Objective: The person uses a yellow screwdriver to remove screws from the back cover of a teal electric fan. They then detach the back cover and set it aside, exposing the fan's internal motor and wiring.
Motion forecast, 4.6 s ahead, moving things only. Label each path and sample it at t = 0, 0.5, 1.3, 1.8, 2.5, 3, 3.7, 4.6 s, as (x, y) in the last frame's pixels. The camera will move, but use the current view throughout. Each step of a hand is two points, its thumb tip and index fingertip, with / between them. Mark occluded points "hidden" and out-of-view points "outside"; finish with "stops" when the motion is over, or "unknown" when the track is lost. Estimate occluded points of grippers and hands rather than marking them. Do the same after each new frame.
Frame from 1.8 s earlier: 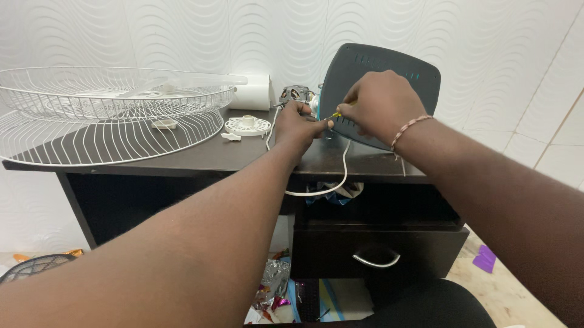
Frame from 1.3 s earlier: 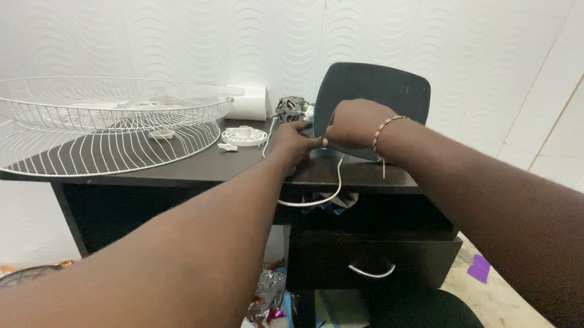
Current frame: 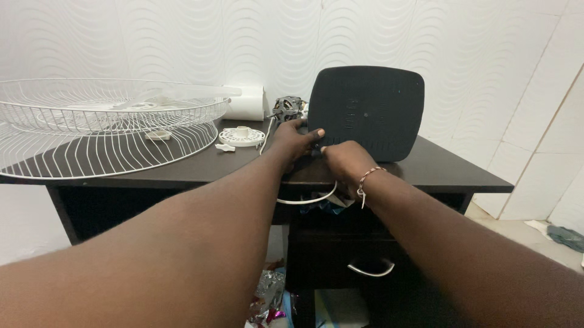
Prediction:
teal electric fan with dark base cover: (366, 114) (364, 113) (364, 112) (364, 111) (364, 113) (360, 115) (356, 113) (346, 113)
yellow screwdriver: hidden (324, 150) (326, 148) (328, 147) (388, 145) (425, 144) hidden hidden
left hand: (323, 132)/(313, 121) (322, 132)/(310, 122) (322, 131)/(313, 122) (322, 132)/(310, 121) (321, 131)/(309, 121) (316, 128)/(311, 125) (310, 124)/(305, 121) (296, 122)/(296, 117)
right hand: (326, 149)/(328, 165) (332, 145)/(320, 147) (334, 160)/(332, 142) (328, 141)/(327, 146) (324, 153)/(326, 163) (422, 150)/(426, 142) (402, 153)/(398, 146) (387, 156)/(395, 163)

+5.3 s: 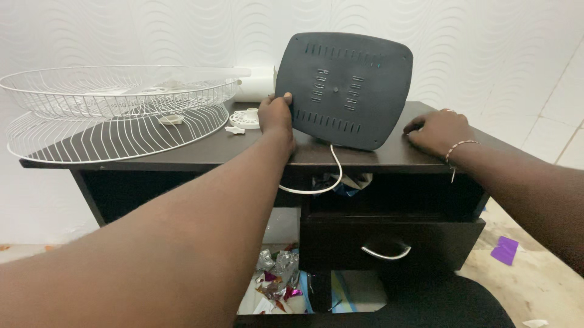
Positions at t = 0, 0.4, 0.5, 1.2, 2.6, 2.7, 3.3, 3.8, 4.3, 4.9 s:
teal electric fan with dark base cover: (341, 90) (351, 90) (358, 90) (365, 90) (377, 100) (376, 99) (379, 100) (376, 99) stops
left hand: (289, 96)/(287, 91) (302, 93)/(288, 94) (311, 96)/(294, 96) (317, 89)/(285, 71) (422, 64)/(411, 56) (420, 65)/(409, 58) (421, 75)/(414, 56) (419, 71)/(411, 54) (417, 68)/(410, 56) (418, 60)/(413, 58)
right hand: (412, 136)/(407, 131) (419, 115)/(417, 113) (424, 109)/(425, 110) (427, 108)/(428, 103) (430, 66)/(439, 60) (428, 67)/(436, 60) (434, 74)/(438, 72) (434, 70)/(446, 64) (430, 66)/(437, 64) (429, 66)/(434, 64)

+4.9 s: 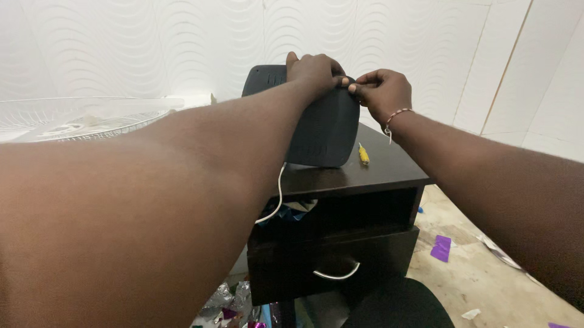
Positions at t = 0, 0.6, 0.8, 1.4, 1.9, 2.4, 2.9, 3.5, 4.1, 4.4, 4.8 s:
yellow screwdriver: (363, 155) (363, 155) (363, 155) (363, 155) (363, 155) (363, 155) (371, 125) (384, 57) (387, 74) stops
right hand: (353, 89)/(357, 86) (350, 86)/(355, 86) (351, 88)/(357, 88) (353, 88)/(351, 90) (356, 88)/(355, 89) (360, 128)/(368, 127) (373, 118)/(370, 123) (373, 54)/(375, 55) (378, 66)/(382, 72) stops

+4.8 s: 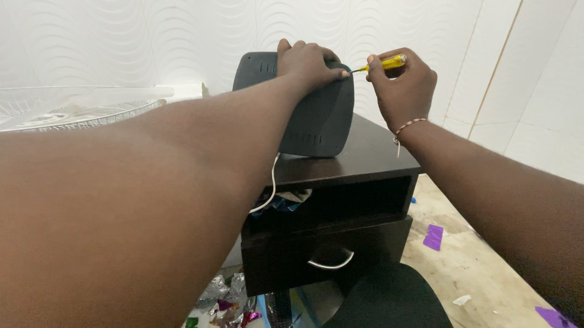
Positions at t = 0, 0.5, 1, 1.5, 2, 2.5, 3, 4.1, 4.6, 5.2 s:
yellow screwdriver: (381, 65) (380, 66) (371, 63) (371, 79) (363, 80) (359, 79) stops
right hand: (370, 57)/(376, 61) (370, 60)/(376, 65) (354, 70)/(366, 66) (360, 78)/(368, 80) (365, 77)/(378, 85) (364, 82)/(383, 90) (363, 78)/(376, 85) (365, 82)/(378, 75) (364, 71)/(382, 73) (364, 76)/(377, 80)

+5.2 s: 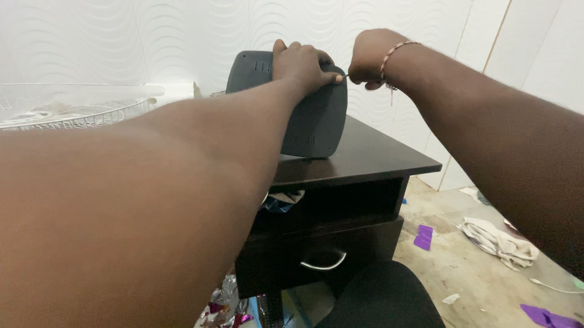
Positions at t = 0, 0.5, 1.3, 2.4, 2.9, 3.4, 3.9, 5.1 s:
right hand: (358, 77)/(371, 81) (365, 72)/(373, 83) (359, 85)/(369, 95) (353, 73)/(363, 78) (350, 79)/(357, 88) (352, 68)/(360, 87) (355, 75)/(366, 87) (350, 66)/(360, 74)

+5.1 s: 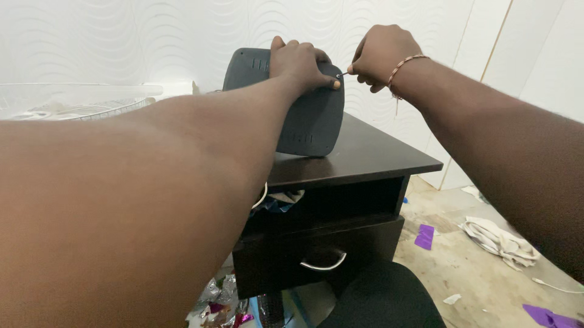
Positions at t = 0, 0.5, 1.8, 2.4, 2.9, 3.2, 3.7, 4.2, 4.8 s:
yellow screwdriver: (349, 72) hidden (348, 77) (360, 82) (350, 72) (353, 75) (347, 75) (349, 78) (345, 137)
left hand: (338, 91)/(325, 66) (341, 91)/(327, 65) (338, 91)/(326, 65) (341, 83)/(325, 64) (340, 81)/(325, 64) (339, 82)/(324, 64) (340, 84)/(325, 65) (338, 82)/(324, 63) (318, 78)/(320, 50)
right hand: (350, 67)/(360, 75) (342, 82)/(365, 92) (350, 78)/(362, 88) (354, 78)/(357, 90) (351, 73)/(365, 75) (354, 84)/(364, 82) (351, 76)/(366, 79) (354, 76)/(360, 95) (344, 143)/(350, 135)

